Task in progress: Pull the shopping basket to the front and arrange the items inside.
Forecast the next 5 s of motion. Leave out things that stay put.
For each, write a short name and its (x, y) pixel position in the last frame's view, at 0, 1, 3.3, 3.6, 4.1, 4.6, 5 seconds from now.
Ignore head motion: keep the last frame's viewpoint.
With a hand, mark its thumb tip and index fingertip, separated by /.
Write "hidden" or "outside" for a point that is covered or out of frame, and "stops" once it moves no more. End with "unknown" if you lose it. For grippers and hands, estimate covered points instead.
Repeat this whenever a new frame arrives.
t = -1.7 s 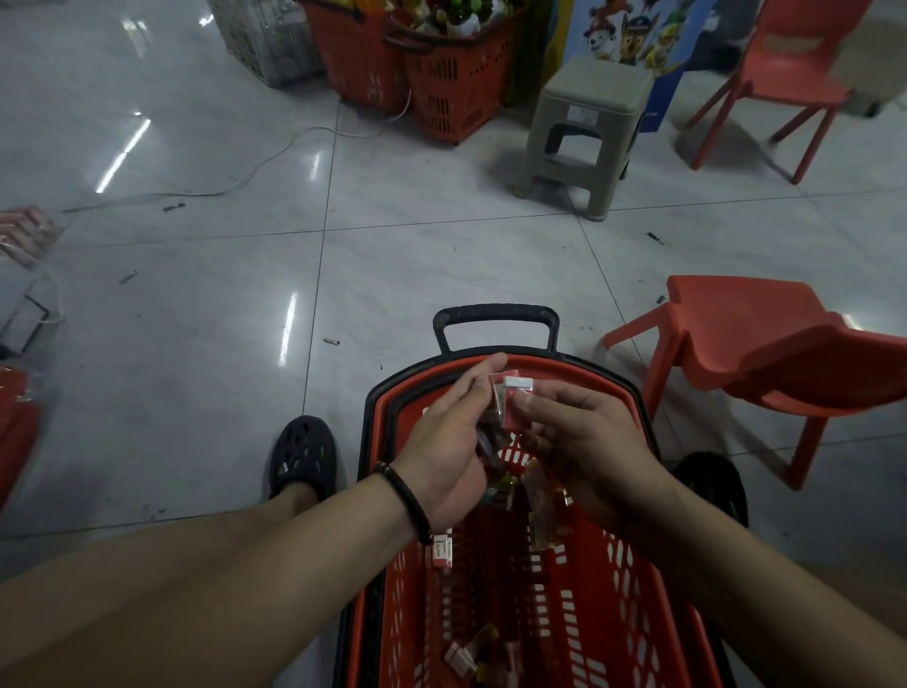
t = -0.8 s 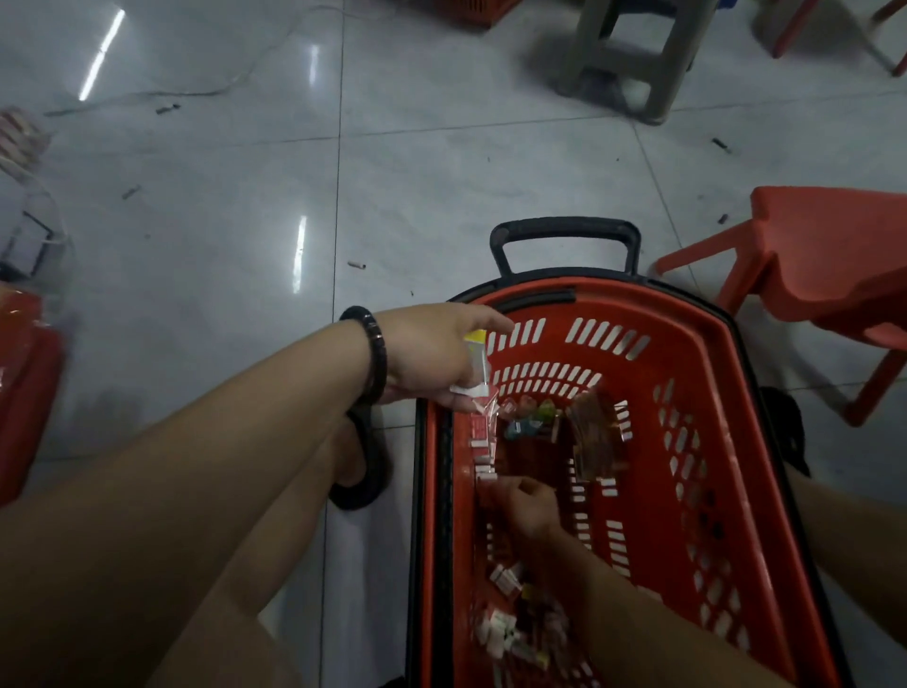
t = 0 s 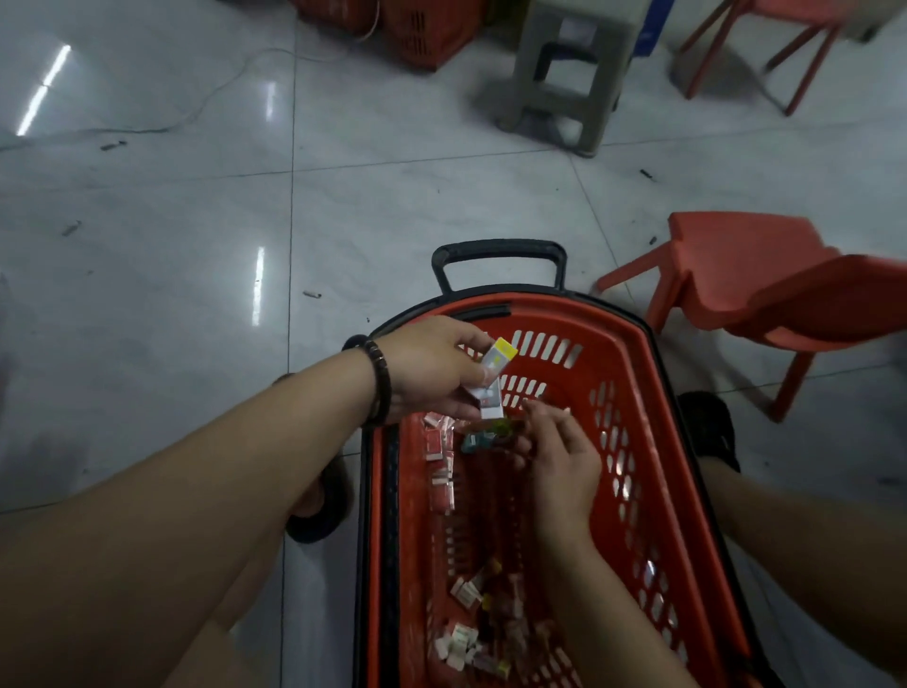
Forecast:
clear packet with yellow end: (493, 376) (553, 409) (545, 508) stops
small red and white packet: hidden hidden hidden hidden hidden (511, 548) (554, 443)
left hand: (493, 376)/(500, 355) (575, 413)/(571, 390) unknown
right hand: (533, 411)/(518, 415) (574, 437)/(570, 430) unknown

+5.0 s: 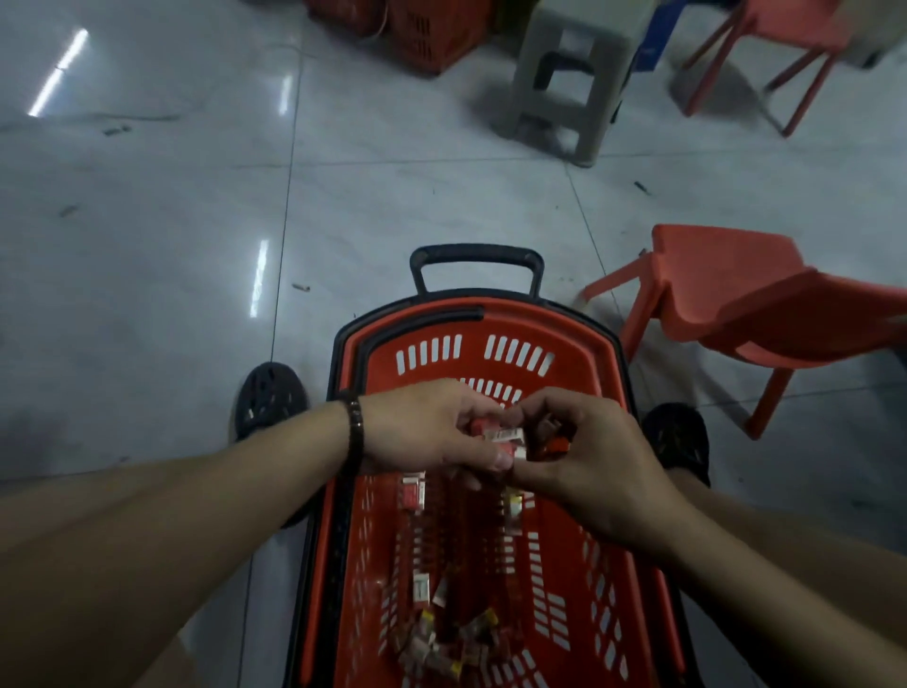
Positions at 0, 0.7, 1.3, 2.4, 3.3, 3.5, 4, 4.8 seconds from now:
small red and white packet: (502, 440) (509, 388) (506, 390) (408, 491) (411, 487) (407, 485) stops
left hand: (504, 457)/(520, 433) (499, 378)/(531, 385) (504, 359)/(527, 379) (398, 375)/(370, 389) (407, 388)/(378, 385) (407, 389)/(382, 381) (410, 385)/(386, 383) (456, 409)/(451, 424)
right hand: (496, 464)/(506, 430) (517, 384)/(530, 369) (516, 359)/(513, 362) (401, 492)/(412, 498) (405, 486)/(421, 484) (404, 480)/(415, 481) (433, 506)/(421, 515) (467, 383)/(457, 356)

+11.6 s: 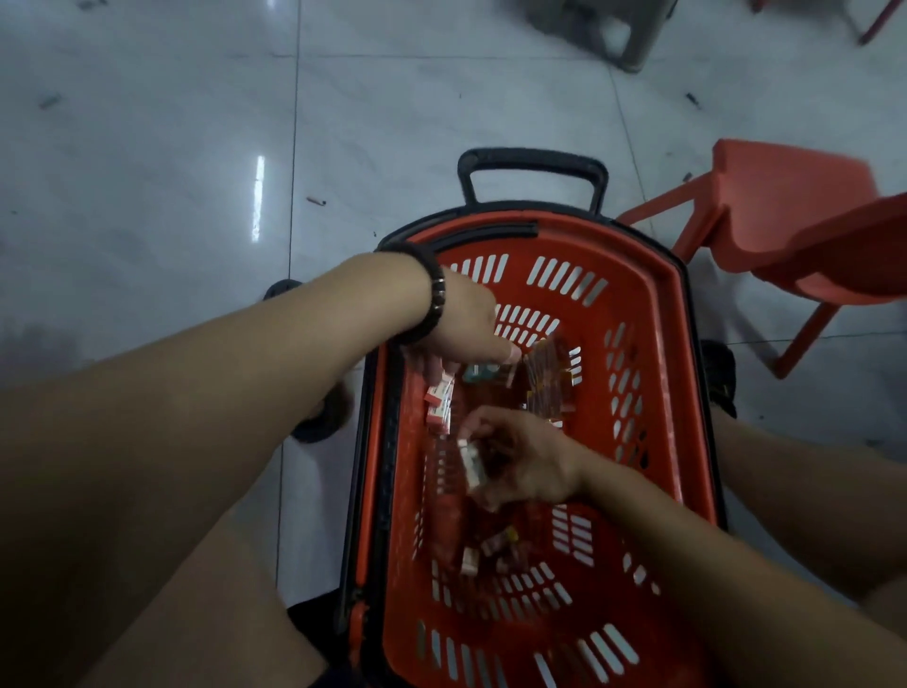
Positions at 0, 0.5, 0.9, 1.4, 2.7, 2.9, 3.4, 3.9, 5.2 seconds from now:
small red and white packet: hidden (586, 319) (617, 279) (573, 285) (536, 325) (525, 327) (544, 339) (525, 331) (439, 364)
clear packet with yellow end: hidden hidden (655, 292) (649, 308) (550, 417) (547, 442) hidden hidden hidden
bunch of clear packets with yellow ends: (472, 464) (585, 354) (571, 330) (541, 326) (504, 342) (504, 337) (524, 345) (489, 345) (459, 276)
left hand: (511, 353)/(464, 358) (595, 336)/(601, 301) (600, 321)/(608, 298) (579, 275)/(575, 291) (544, 317)/(542, 318) (528, 332)/(532, 329) (544, 336)/(547, 335) (528, 330)/(527, 330) (469, 279)/(484, 256)
right hand: (483, 501)/(466, 445) (559, 373)/(559, 292) (623, 290)/(616, 268) (634, 296)/(639, 260) (542, 402)/(527, 420) (527, 440)/(526, 435) unknown

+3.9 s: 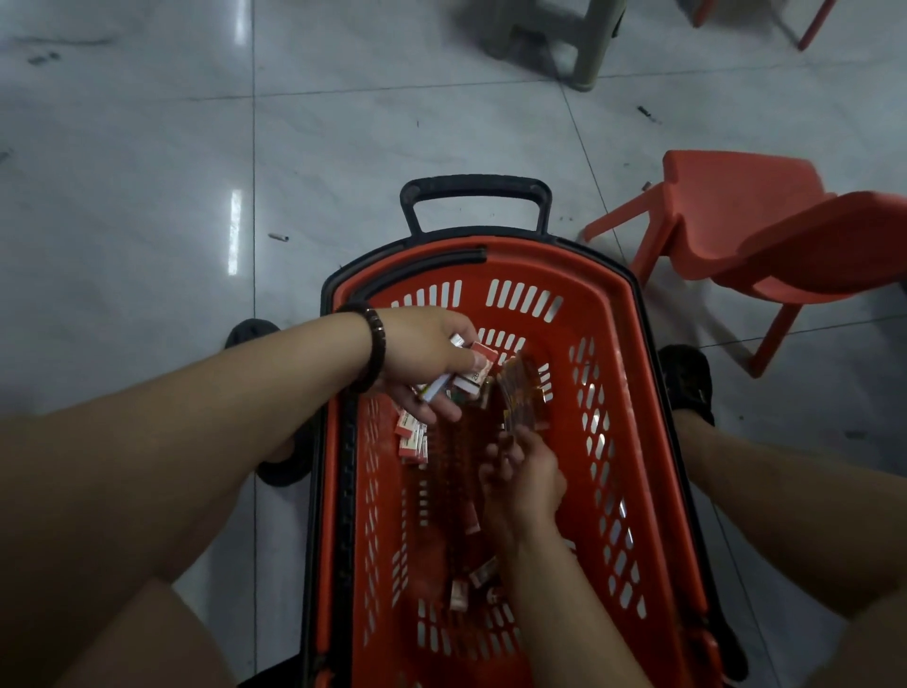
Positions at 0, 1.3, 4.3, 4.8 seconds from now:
small red and white packet: (478, 363) (399, 396) hidden hidden
bunch of clear packets with yellow ends: (442, 380) (404, 314) hidden hidden
left hand: (481, 362)/(480, 362) (413, 316)/(429, 291) unknown
right hand: (510, 434)/(503, 431) (411, 387)/(413, 380) unknown

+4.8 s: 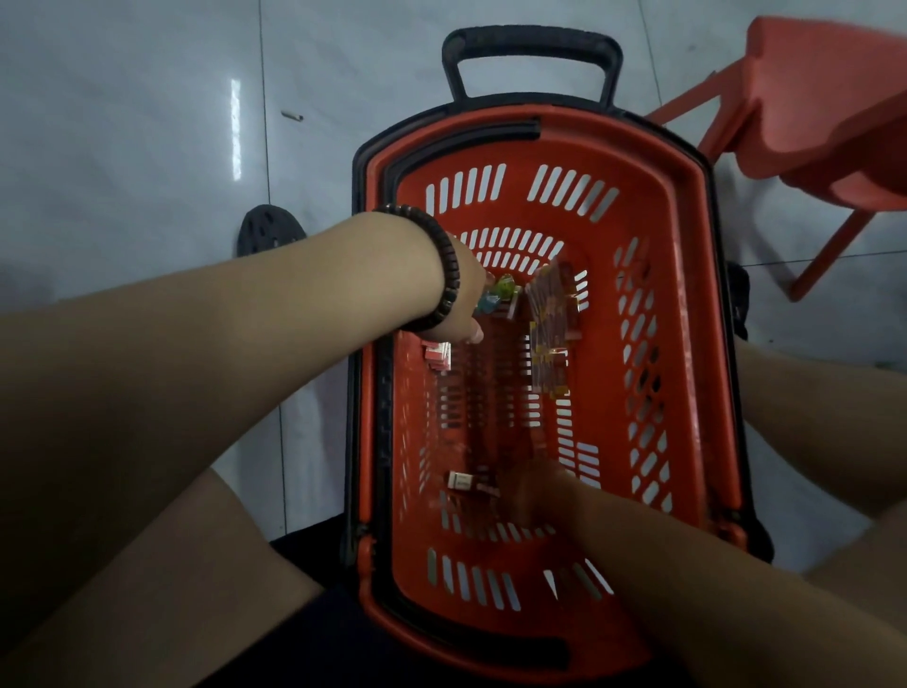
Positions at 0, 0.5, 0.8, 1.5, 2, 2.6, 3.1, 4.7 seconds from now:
small red and white packet: hidden (493, 417) (483, 412) (461, 401) (448, 400) (446, 382) stops
clear packet with yellow end: hidden hidden (521, 320) (450, 278) (433, 278) (435, 284) (450, 296) hidden

